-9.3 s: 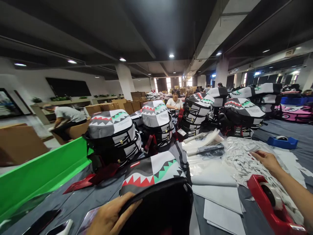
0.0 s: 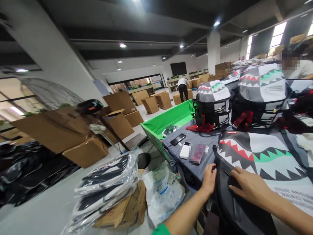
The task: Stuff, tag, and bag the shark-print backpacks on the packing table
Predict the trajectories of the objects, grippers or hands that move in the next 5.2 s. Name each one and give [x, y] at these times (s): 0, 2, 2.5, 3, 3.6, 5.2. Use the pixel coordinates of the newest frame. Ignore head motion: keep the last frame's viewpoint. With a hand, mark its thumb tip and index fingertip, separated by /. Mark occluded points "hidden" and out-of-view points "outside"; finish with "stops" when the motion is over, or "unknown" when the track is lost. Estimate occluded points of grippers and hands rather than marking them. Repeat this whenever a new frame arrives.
gray and white shark-print backpack: [262, 176] [259, 171] [262, 172] [266, 177] [272, 178] [260, 171]
left hand: [215, 169]/[216, 165] [218, 172]/[217, 164] [220, 171]/[221, 175] unknown
right hand: [238, 181]/[237, 180] [229, 165]/[221, 159] [221, 160]/[221, 164] [223, 153]/[222, 155] outside/[269, 223] unknown

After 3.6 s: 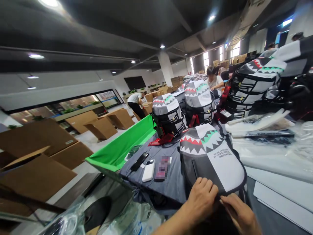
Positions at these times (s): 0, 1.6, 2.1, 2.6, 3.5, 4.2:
gray and white shark-print backpack: [211, 163] [207, 160] [209, 165] [213, 163] [199, 164] [204, 163]
left hand: [222, 202]/[215, 197] [250, 197]/[250, 199] [233, 216]/[236, 217] [230, 219]/[227, 226] [225, 224]/[225, 226] [224, 217]/[222, 219]

